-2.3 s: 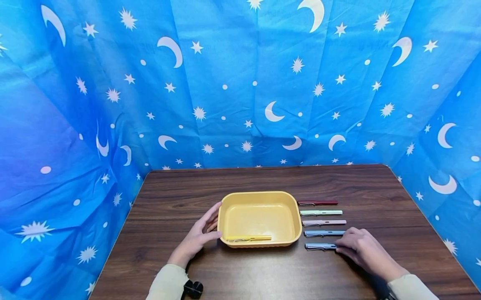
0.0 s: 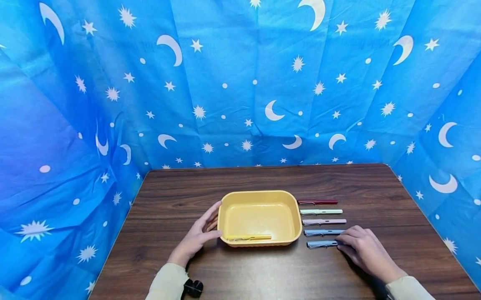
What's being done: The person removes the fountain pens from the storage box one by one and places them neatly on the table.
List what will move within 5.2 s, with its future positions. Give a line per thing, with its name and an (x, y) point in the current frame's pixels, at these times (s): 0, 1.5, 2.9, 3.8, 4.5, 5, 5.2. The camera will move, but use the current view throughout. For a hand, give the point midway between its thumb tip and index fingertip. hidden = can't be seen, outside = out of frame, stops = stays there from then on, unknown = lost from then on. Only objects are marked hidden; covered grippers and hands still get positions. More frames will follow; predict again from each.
right hand: (325, 240) (262, 182) (238, 227) (244, 232) (248, 229) (246, 226) (245, 224)

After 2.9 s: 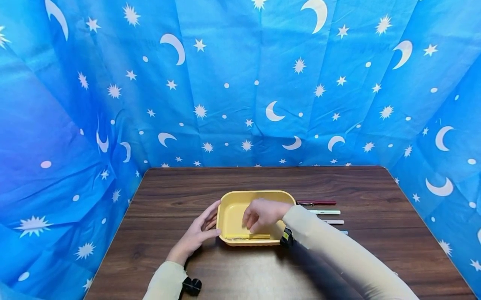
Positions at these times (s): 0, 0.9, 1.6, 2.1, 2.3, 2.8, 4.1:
yellow fountain pen: (247, 237) (247, 237) (249, 234) (248, 230) (248, 229) (253, 219) (282, 206)
right hand: (237, 227) (243, 231) (247, 229) (245, 226) (244, 223) (248, 215) (276, 204)

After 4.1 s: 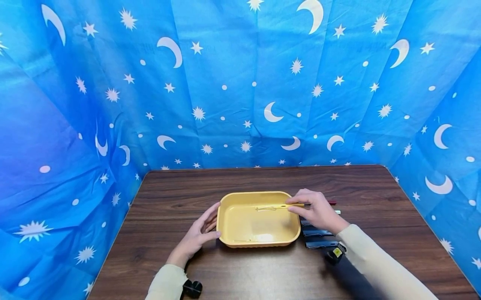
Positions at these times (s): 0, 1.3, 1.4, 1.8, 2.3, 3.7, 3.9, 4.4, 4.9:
yellow fountain pen: (281, 207) (322, 216) (324, 219) (327, 227) (331, 237) (331, 256) stops
right hand: (275, 205) (316, 216) (318, 217) (324, 226) (327, 235) (328, 253) stops

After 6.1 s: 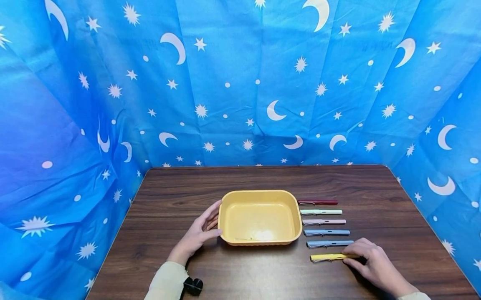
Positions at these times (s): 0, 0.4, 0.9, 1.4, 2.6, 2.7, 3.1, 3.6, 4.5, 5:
right hand: (329, 254) (329, 254) (329, 253) (327, 234) (259, 197) (255, 196) (241, 196) (234, 218) (244, 235) (247, 234)

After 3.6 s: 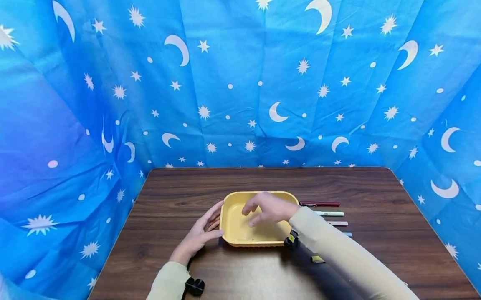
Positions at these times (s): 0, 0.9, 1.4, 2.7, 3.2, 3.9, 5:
yellow fountain pen: (257, 242) (256, 242) (256, 241) (256, 226) (257, 215) (274, 209) (313, 223)
right hand: (236, 219) (246, 236) (248, 235) (253, 225) (251, 211) (267, 206) (306, 220)

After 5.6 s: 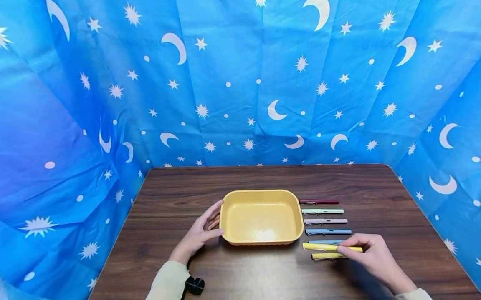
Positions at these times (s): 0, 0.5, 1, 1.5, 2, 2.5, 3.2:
yellow fountain pen: (332, 247) (340, 267) (341, 273) (340, 272) stops
right hand: (325, 245) (332, 262) (334, 270) (332, 270) (333, 271) (332, 269) (331, 250)

